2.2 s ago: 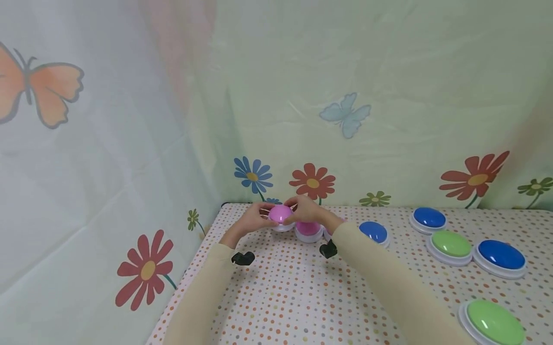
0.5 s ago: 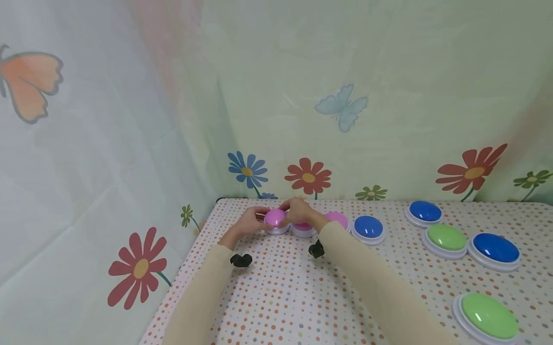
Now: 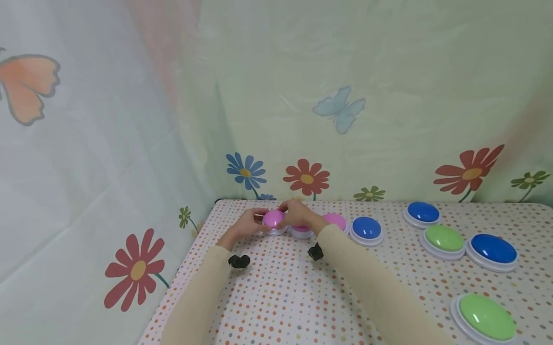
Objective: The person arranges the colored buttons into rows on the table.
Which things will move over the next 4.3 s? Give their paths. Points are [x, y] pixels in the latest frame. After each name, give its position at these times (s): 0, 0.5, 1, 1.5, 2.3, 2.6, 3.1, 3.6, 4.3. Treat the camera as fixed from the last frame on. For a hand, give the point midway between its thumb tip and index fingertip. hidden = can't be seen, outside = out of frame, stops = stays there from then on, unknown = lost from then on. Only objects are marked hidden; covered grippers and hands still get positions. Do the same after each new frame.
green dome button: [485, 319] [485, 319] [485, 319] [485, 319] [485, 319] [485, 319] [491, 327] [488, 323] [460, 311]
left hand: [283, 219] [283, 219] [282, 213] [313, 226] [403, 271] [434, 286] [471, 306] [486, 314] [460, 302]
right hand: [289, 218] [301, 212] [327, 215] [366, 233] [463, 266] [487, 289] [507, 315] [504, 318] [476, 305]

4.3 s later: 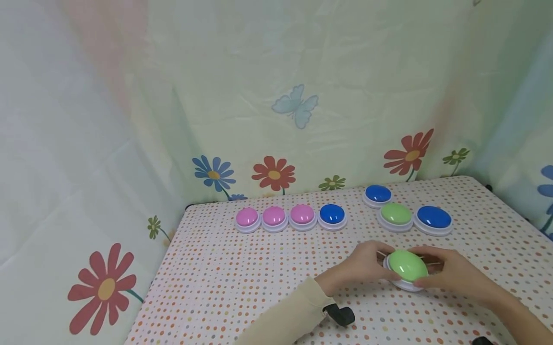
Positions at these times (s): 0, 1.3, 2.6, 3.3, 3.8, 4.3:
green dome button: [407, 268] [345, 245] [338, 241] stops
left hand: [410, 264] [351, 243] [345, 238] [344, 238] [343, 237] [349, 220]
right hand: [422, 265] [358, 242] [351, 238] [350, 238] [351, 238] [374, 213]

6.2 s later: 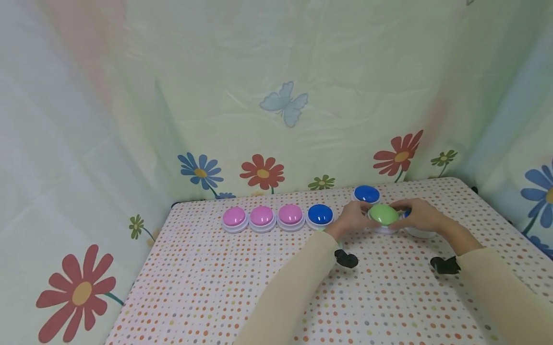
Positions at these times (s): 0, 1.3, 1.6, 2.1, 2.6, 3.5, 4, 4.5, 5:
green dome button: [384, 217] [335, 210] [319, 217] [298, 229] [290, 235] [289, 241] stops
left hand: [390, 215] [344, 209] [327, 213] [309, 225] [300, 231] [299, 237] [299, 239] [299, 239] [297, 234]
right hand: [399, 216] [354, 209] [337, 215] [317, 225] [308, 232] [306, 237] [307, 239] [307, 240] [310, 234]

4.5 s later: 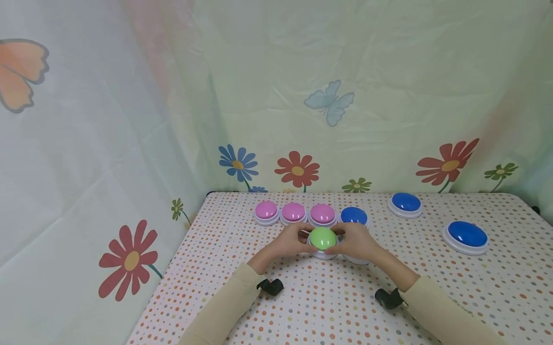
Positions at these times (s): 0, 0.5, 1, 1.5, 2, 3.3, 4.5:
blue dome button: [405, 204] [405, 204] [405, 204] [405, 204] [405, 204] [407, 204] [372, 202]
left hand: [330, 240] [328, 234] [342, 208] [381, 197] [403, 194] [413, 202] [379, 198]
right hand: [338, 242] [342, 236] [369, 198] [400, 185] [419, 190] [424, 204] [390, 200]

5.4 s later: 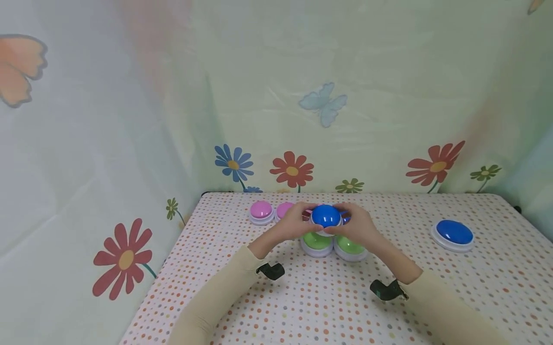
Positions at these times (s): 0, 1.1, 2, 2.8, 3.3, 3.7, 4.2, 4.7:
blue dome button: [326, 218] [288, 230] [286, 236] stops
left hand: [333, 216] [296, 228] [293, 234] stops
right hand: [342, 216] [302, 229] [298, 234] stops

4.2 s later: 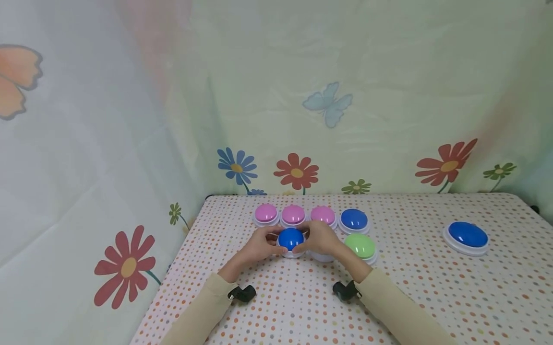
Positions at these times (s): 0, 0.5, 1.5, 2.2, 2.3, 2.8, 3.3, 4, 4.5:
blue dome button: [467, 237] [467, 237] [467, 237] [467, 237] [467, 237] [467, 237] [468, 234] [442, 236] [428, 240]
left hand: [299, 239] [298, 239] [320, 206] [383, 206] [389, 208] [410, 214] [426, 226] [425, 235] [427, 235]
right hand: [306, 239] [305, 239] [352, 199] [439, 193] [450, 196] [482, 214] [485, 228] [460, 235] [445, 238]

